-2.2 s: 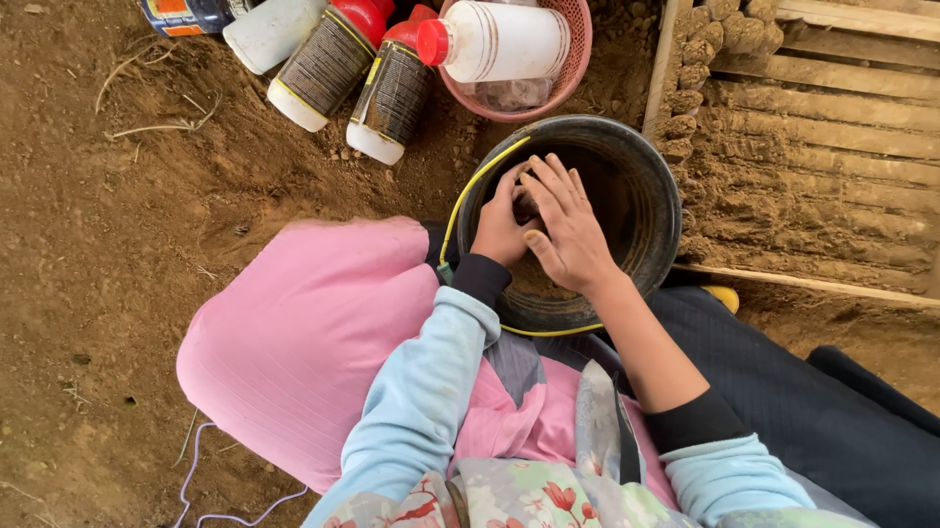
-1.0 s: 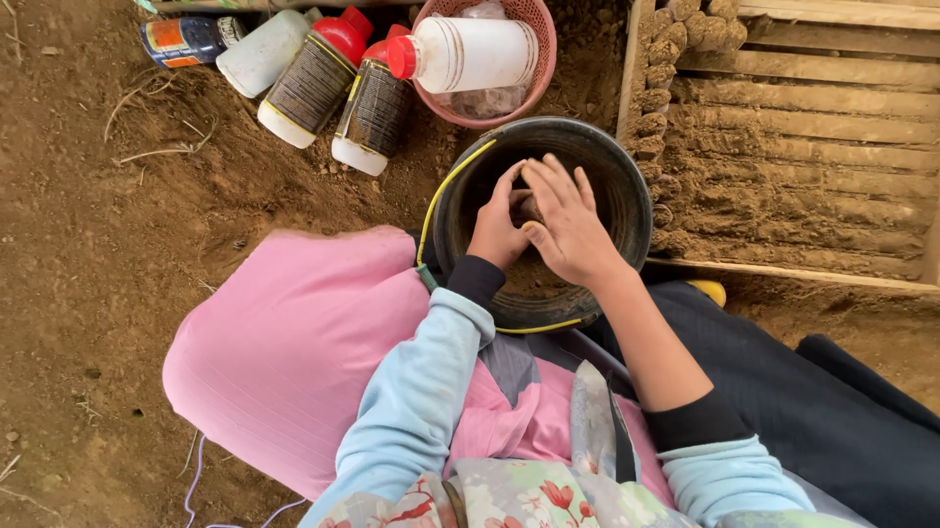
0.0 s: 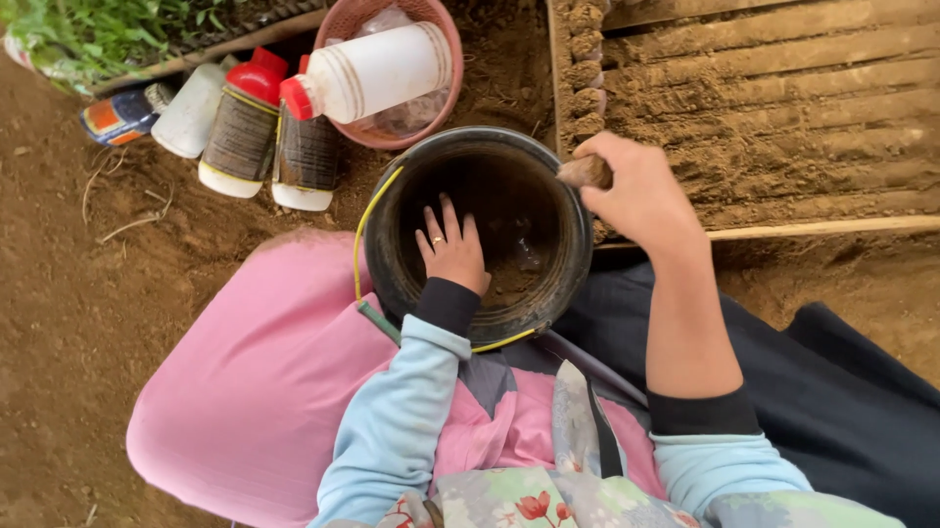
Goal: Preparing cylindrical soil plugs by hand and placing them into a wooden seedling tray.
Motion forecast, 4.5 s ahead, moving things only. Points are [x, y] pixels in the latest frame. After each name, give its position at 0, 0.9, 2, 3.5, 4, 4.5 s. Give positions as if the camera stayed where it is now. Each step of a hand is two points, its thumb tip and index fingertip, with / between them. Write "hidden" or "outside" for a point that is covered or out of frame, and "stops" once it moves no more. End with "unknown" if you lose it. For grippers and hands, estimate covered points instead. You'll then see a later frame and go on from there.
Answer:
soil plug in clear plastic sleeve: [583, 172] [634, 184] hidden hidden hidden hidden
soil plug in clear plastic sleeve: [526, 249] [526, 249] [526, 249] [498, 226] [501, 213] [483, 208]
left hand: [482, 277]/[467, 216] [491, 271]/[472, 225] [481, 253]/[486, 236] [487, 237]/[496, 206] [498, 228]/[492, 207] [477, 214]/[476, 194]
right hand: [590, 194]/[575, 159] [622, 208]/[629, 174] [614, 179]/[600, 161] [500, 238]/[506, 219] [496, 224]/[498, 183] [522, 201]/[519, 184]

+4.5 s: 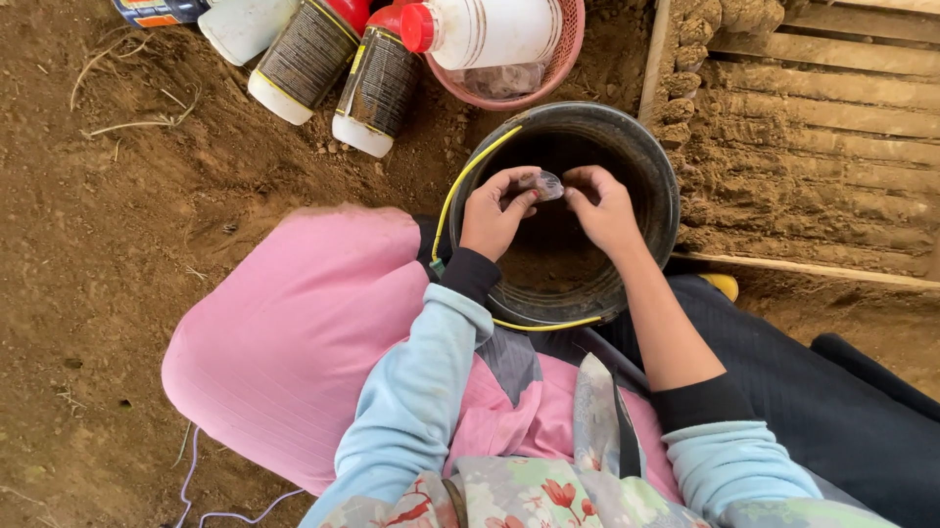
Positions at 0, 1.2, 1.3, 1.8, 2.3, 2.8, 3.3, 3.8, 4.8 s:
soil plug in clear plastic sleeve: [543, 186] [548, 193] [550, 193] [556, 202] [555, 205] [555, 207] [555, 209] [555, 209] [548, 200]
left hand: [533, 192]/[536, 172] [539, 207]/[540, 179] [539, 207]/[540, 179] [544, 214]/[544, 184] [541, 215]/[551, 185] [544, 215]/[552, 186] [544, 218]/[553, 189] [544, 218]/[551, 189] [555, 218]/[556, 187]
right hand: [570, 192]/[570, 175] [612, 139]/[597, 137] [616, 134]/[595, 136] [615, 130]/[590, 140] [612, 130]/[595, 159] [602, 133]/[590, 172] [588, 141]/[579, 189] [586, 146]/[580, 203] [583, 195]/[579, 197]

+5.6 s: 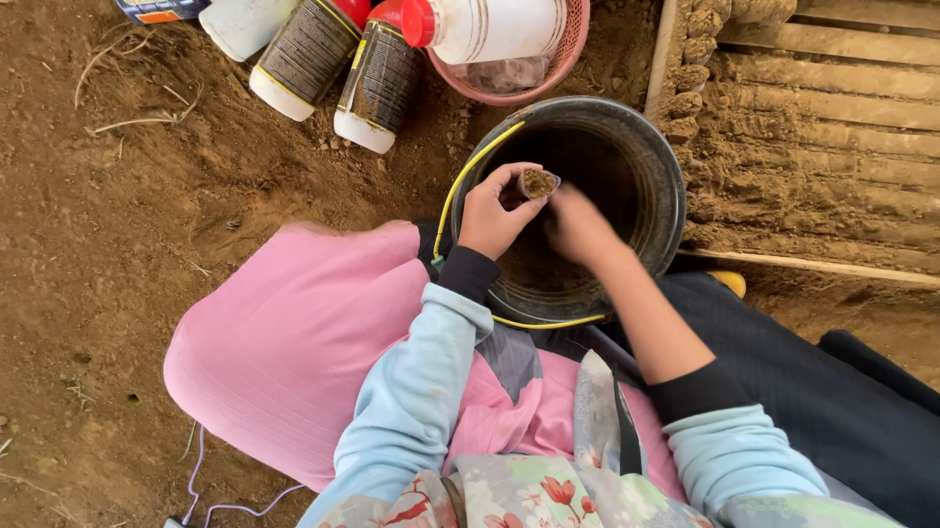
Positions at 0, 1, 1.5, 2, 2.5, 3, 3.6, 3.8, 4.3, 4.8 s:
soil plug in clear plastic sleeve: [535, 185] [546, 193] [546, 197] stops
left hand: [544, 198]/[538, 170] [549, 208]/[548, 178] [550, 211]/[547, 182] [546, 208]/[549, 176] [543, 210]/[549, 179] [541, 211]/[550, 181] [541, 212]/[551, 181] [542, 210]/[549, 180] [550, 216]/[550, 188] [556, 217]/[552, 185]
right hand: [548, 223]/[540, 199] [614, 126]/[592, 146] [592, 138]/[570, 166] [565, 193]/[574, 184] [586, 190]/[578, 182] [572, 195]/[567, 190] [574, 200]/[568, 189] [586, 188]/[579, 177] [577, 140]/[567, 168] [576, 143]/[562, 168]

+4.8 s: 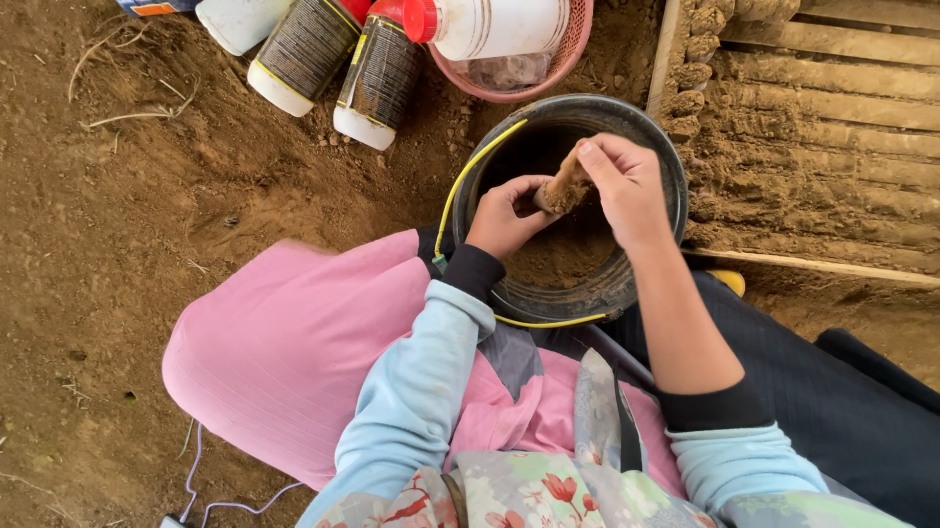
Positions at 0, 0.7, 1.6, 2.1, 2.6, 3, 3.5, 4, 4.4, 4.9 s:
soil plug in clear plastic sleeve: [552, 198] [555, 197] [548, 199] [545, 193] [544, 197] [543, 197] [539, 189] [528, 204] [555, 190] [560, 205]
left hand: [557, 215]/[553, 183] [561, 216]/[561, 173] [551, 211]/[555, 175] [553, 209]/[554, 171] [551, 211]/[552, 178] [550, 215]/[551, 181] [543, 206]/[539, 174] [536, 218]/[537, 189] [568, 209]/[561, 172] [564, 221]/[551, 152]
right hand: [579, 141]/[565, 166] [571, 194]/[572, 168] [589, 224]/[599, 209] [562, 179]/[561, 190] [609, 130]/[590, 163] [596, 141]/[577, 179] [532, 197]/[527, 149] [525, 225]/[521, 170] [595, 176]/[551, 148] [577, 224]/[560, 186]

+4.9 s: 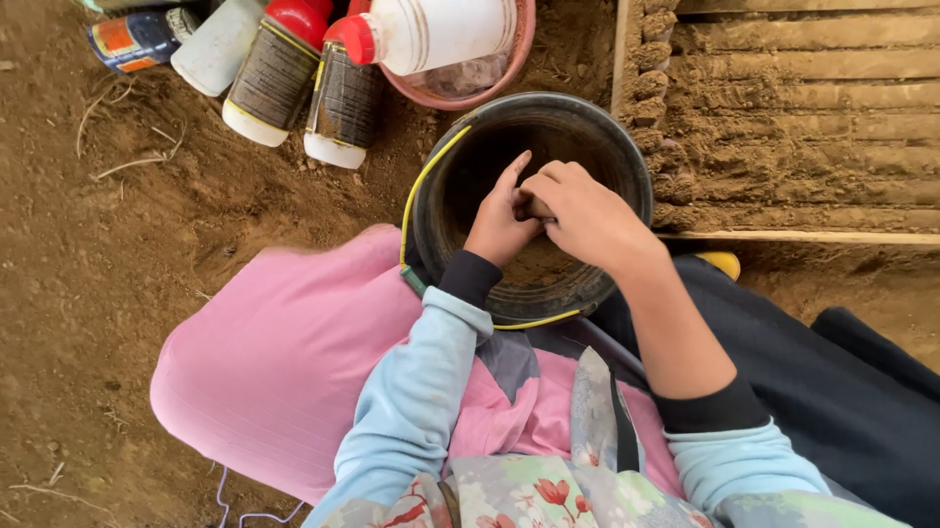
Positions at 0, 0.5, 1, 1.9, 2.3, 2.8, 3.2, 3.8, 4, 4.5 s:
soil plug in clear plastic sleeve: [535, 207] [653, 155] [686, 171] [675, 182] hidden hidden hidden hidden hidden hidden
white bottle with red cap: [436, 31] [436, 31] [436, 31] [436, 31] [436, 31] [436, 31] [436, 31] [436, 31] [436, 31] [408, 84]
left hand: [545, 221]/[525, 153] [551, 226]/[544, 170] [555, 225]/[553, 181] [546, 224]/[545, 187] [496, 186]/[500, 194] [474, 200]/[490, 172] [472, 196]/[488, 170] [434, 153]/[439, 151] [428, 151]/[418, 128] [406, 140]/[326, 112]
right hand: [547, 226]/[527, 190] [664, 180]/[652, 140] [681, 188]/[688, 166] [701, 198]/[677, 168] [672, 151]/[644, 130] [553, 212]/[554, 201] [538, 255]/[542, 254] [514, 157]/[496, 139] [493, 131]/[482, 113] [458, 60]/[427, 43]

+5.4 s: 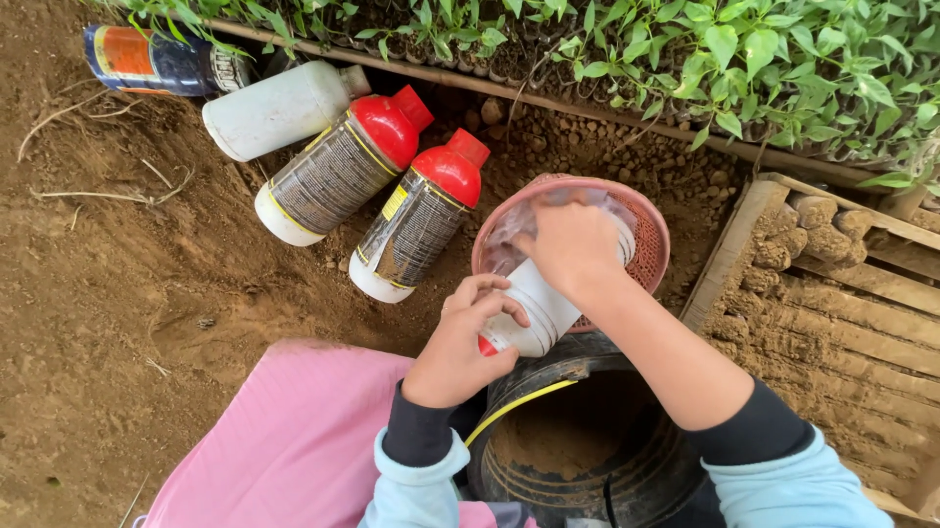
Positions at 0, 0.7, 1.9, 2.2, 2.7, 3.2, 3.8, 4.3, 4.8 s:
white bottle with red cap: [546, 293] [556, 289] [605, 315] stops
bunch of clear plastic sleeves: [532, 220] [628, 250] [626, 468] [618, 461] [629, 490] [653, 485] stops
single clear plastic sleeve: hidden hidden hidden hidden hidden [564, 366] [557, 396] [570, 391] [571, 369]
left hand: [518, 354]/[526, 323] [529, 324]/[535, 300] [557, 381]/[565, 344] [548, 379]/[568, 337] [551, 377]/[564, 335] [541, 358]/[550, 353] [561, 380]/[569, 370] [557, 380]/[569, 370] [559, 373]/[564, 364]
right hand: [522, 239]/[541, 214] [631, 238]/[621, 217] [627, 389]/[620, 380] [616, 381]/[611, 370] [614, 375]/[606, 349] [636, 376]/[668, 330] [579, 383]/[579, 373] [595, 380]/[596, 374] [547, 387]/[568, 353]

